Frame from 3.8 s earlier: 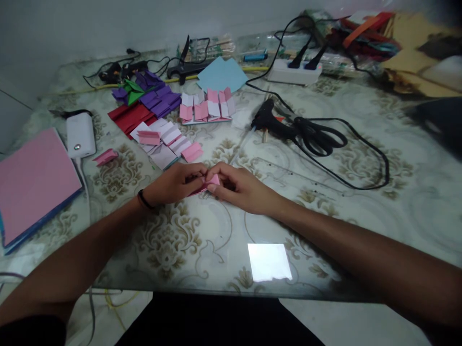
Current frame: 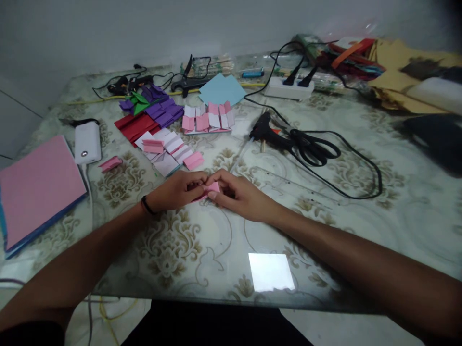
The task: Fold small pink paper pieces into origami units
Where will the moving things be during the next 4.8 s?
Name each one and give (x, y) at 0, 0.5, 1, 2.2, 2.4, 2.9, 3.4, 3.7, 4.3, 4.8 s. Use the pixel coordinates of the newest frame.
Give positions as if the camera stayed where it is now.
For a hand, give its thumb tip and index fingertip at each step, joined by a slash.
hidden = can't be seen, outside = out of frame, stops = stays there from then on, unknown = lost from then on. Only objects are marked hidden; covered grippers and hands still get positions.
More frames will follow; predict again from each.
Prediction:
right hand: (208, 195)/(208, 189) (208, 195)/(210, 195) (207, 195)/(210, 198) stops

